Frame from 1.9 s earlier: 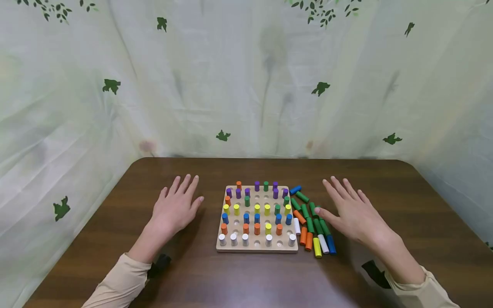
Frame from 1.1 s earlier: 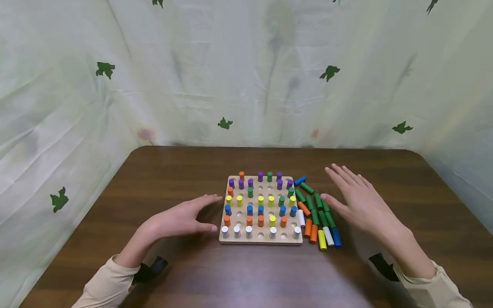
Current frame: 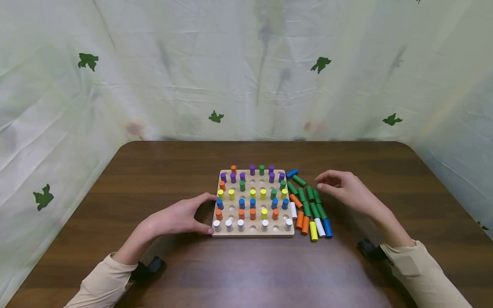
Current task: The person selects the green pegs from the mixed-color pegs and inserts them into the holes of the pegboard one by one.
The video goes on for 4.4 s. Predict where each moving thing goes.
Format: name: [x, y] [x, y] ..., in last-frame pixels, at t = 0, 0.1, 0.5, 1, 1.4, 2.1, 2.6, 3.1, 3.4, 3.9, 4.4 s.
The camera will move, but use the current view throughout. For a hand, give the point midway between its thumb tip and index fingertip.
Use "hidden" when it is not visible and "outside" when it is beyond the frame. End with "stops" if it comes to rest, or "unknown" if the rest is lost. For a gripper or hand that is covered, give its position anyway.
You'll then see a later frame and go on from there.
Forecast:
green peg: [317, 196] [317, 196] [317, 196] [316, 194] [317, 192] [311, 186] [301, 185] [287, 177] [275, 174] [265, 172] [262, 177]
right hand: [309, 184] [308, 185] [308, 191] [307, 194] [309, 192] [302, 185] [291, 183] [278, 177] [267, 173] [258, 171] [255, 175]

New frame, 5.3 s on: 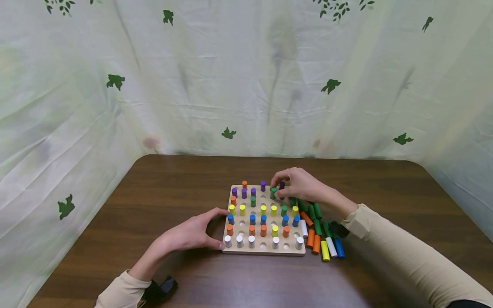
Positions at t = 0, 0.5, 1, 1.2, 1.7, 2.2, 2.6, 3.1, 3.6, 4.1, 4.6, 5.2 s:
green peg: [310, 197] [310, 197] [310, 197] [310, 197] [310, 197] [307, 198] [307, 198] [307, 193] [303, 187] [291, 188] [281, 192] [269, 196]
right hand: [266, 192] [271, 186] [288, 186] [296, 188] [301, 193] [298, 196] [298, 196] [300, 193] [296, 189] [283, 188] [273, 191] [262, 195]

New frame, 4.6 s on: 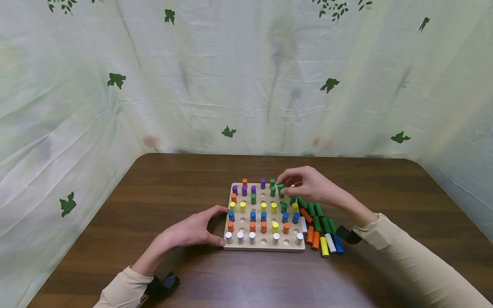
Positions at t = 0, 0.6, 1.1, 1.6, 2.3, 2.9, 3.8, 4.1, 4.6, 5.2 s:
green peg: [280, 190] [268, 193] [264, 197] stops
green peg: [302, 203] [302, 203] [302, 203] [302, 203] [302, 203] [302, 203] [302, 203] [301, 202] [299, 198] [299, 184]
right hand: [272, 189] [262, 192] [257, 196] [257, 198] [260, 193] [280, 191] [293, 198] [291, 199] [292, 198] [292, 184]

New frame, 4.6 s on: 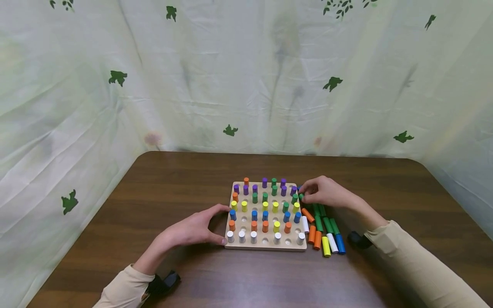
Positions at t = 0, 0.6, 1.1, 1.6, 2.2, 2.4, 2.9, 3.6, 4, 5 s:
green peg: [301, 198] [301, 184] [298, 181] [295, 180] stops
right hand: [294, 197] [294, 184] [290, 180] [288, 179] [286, 182] [286, 182] [292, 181] [305, 193] [312, 199] [313, 208]

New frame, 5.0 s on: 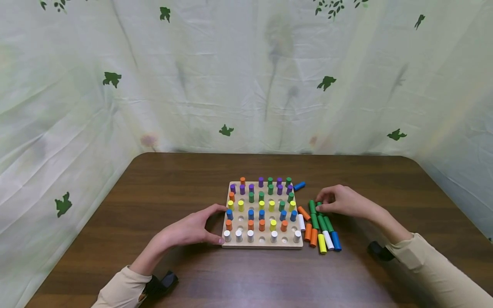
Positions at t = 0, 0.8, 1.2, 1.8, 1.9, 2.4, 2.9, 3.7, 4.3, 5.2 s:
green peg: [319, 204] [313, 193] [306, 189] [299, 184] [297, 184] [287, 188] [284, 193] [281, 196] stops
right hand: [309, 206] [305, 194] [298, 189] [292, 184] [290, 184] [281, 187] [278, 192] [275, 197] [282, 193] [307, 209]

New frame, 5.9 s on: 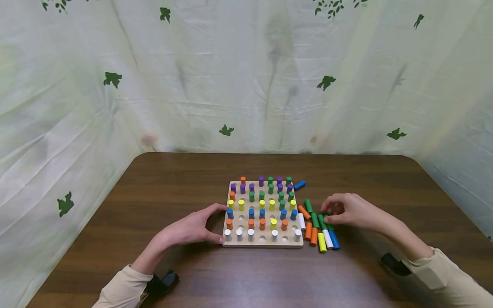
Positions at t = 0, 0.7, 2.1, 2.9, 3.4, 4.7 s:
green peg: [327, 222] [324, 216] [297, 192] [281, 201] [275, 208] [273, 213]
right hand: [315, 216] [315, 215] [290, 191] [274, 200] [268, 208] [266, 214]

